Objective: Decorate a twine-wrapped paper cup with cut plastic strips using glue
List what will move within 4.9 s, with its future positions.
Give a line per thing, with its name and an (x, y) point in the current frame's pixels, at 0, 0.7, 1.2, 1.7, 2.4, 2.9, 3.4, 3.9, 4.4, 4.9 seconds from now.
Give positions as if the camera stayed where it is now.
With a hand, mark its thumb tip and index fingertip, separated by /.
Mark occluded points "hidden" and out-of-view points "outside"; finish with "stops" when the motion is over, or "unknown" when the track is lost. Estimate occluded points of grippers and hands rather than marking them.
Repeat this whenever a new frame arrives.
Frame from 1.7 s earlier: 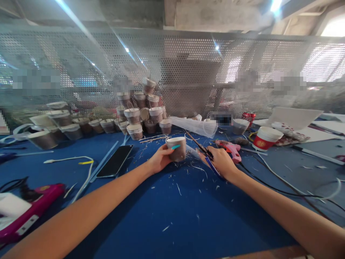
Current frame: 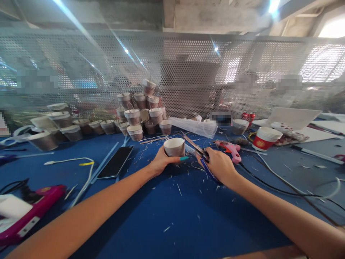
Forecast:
twine-wrapped paper cup: (175, 150) (176, 151) (176, 152) (177, 152) (180, 153) (179, 153) (180, 153) (180, 154) (181, 156) (183, 159)
left hand: (183, 160)/(180, 143) (184, 160)/(174, 141) (182, 159)/(174, 143) (183, 160)/(174, 144) (186, 163)/(177, 148) (185, 162)/(176, 146) (185, 161)/(176, 147) (186, 164)/(177, 148) (187, 168)/(181, 150) (187, 171)/(184, 151)

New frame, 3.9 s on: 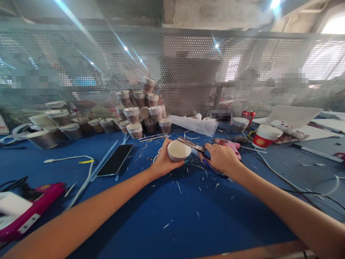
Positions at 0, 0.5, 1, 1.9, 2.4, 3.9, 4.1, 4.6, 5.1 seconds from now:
twine-wrapped paper cup: (179, 152) (180, 154) (182, 157) (184, 159) (184, 160) (187, 158) (186, 158) (187, 159) (178, 150)
blue-handled scissors: (202, 150) (201, 151) (200, 151) (200, 151) (200, 151) (202, 149) (201, 149) (202, 149) (214, 143)
left hand: (185, 162)/(176, 146) (186, 165)/(180, 148) (186, 169)/(183, 149) (187, 172)/(185, 149) (187, 173)/(190, 151) (184, 172)/(189, 148) (183, 172)/(189, 149) (182, 172)/(188, 151) (172, 152)/(183, 145)
right hand: (198, 154)/(207, 150) (200, 154)/(206, 151) (200, 155)/(206, 150) (200, 155)/(205, 149) (201, 154)/(205, 148) (203, 152)/(207, 146) (202, 153)/(207, 148) (202, 151)/(208, 148) (203, 145)/(210, 157)

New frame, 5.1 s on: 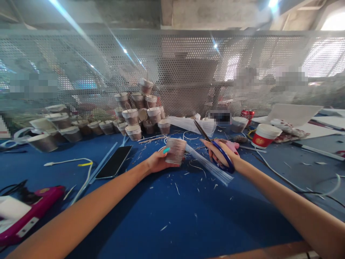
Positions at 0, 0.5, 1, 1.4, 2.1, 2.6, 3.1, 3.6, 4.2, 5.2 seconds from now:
blue-handled scissors: (211, 144) (206, 149) (205, 150) (204, 152) (200, 155) (197, 154) (196, 156) (196, 155) (197, 154) (197, 152)
left hand: (169, 154)/(181, 146) (163, 149)/(178, 142) (170, 153)/(176, 143) (173, 154)/(176, 143) (173, 154)/(175, 142) (179, 157)/(169, 140) (180, 158)/(170, 144) (180, 158)/(169, 144) (181, 159)/(171, 146) (183, 161)/(172, 148)
right hand: (201, 146)/(208, 158) (199, 149)/(204, 156) (198, 150)/(205, 158) (198, 152)/(204, 159) (194, 156)/(203, 157) (191, 158)/(205, 156) (191, 159)/(203, 158) (192, 158)/(202, 158) stops

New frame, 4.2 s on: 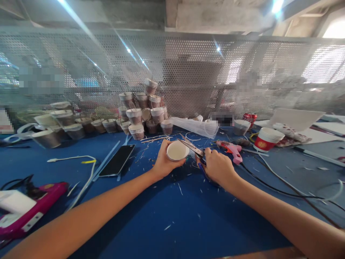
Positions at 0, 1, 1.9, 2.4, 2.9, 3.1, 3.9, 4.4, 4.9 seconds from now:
blue-handled scissors: (201, 155) (201, 153) (205, 149) (202, 151) (204, 151) (204, 151) (203, 152) (210, 146) (206, 152)
left hand: (185, 159)/(176, 146) (187, 161)/(177, 148) (188, 160)/(179, 145) (188, 162)/(180, 147) (188, 163)/(180, 147) (188, 162)/(179, 147) (187, 163)/(178, 147) (178, 154)/(183, 144) (168, 153)/(188, 148)
right hand: (196, 157)/(207, 156) (197, 157)/(209, 154) (201, 151)/(212, 148) (199, 155)/(208, 149) (199, 154)/(209, 150) (200, 155)/(209, 148) (198, 155)/(208, 152) (205, 147)/(213, 150) (200, 153)/(208, 158)

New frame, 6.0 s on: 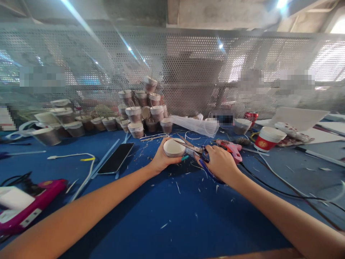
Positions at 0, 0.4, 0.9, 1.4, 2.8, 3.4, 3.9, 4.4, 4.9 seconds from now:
blue-handled scissors: (201, 153) (199, 154) (200, 154) (200, 152) (208, 147) (205, 151) (204, 151) (200, 154) (200, 154)
left hand: (183, 160)/(175, 141) (184, 160)/(174, 141) (183, 160)/(174, 141) (184, 160)/(174, 142) (178, 152)/(178, 142) (168, 143)/(181, 142) (170, 147)/(182, 145) unknown
right hand: (196, 156)/(207, 152) (195, 158)/(205, 154) (196, 157)/(205, 155) (197, 155)/(207, 153) (203, 148)/(212, 151) (199, 152)/(207, 157) (198, 153)/(206, 157) (195, 157)/(205, 155) (194, 157)/(207, 153)

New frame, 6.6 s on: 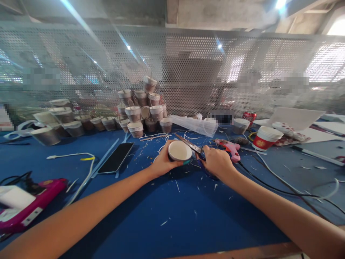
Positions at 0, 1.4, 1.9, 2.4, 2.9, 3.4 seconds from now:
twine-wrapped paper cup: (180, 152) (182, 158) (182, 161) stops
left hand: (185, 162)/(179, 143) (184, 170)/(184, 148) (181, 175)/(185, 151) (181, 173)/(183, 147) (183, 175)/(186, 149) (181, 175)/(184, 150)
right hand: (197, 155)/(206, 153) (198, 154)/(205, 146) (201, 156)/(204, 151) (202, 152)/(207, 150) (201, 154)/(206, 148) (201, 156)/(206, 152)

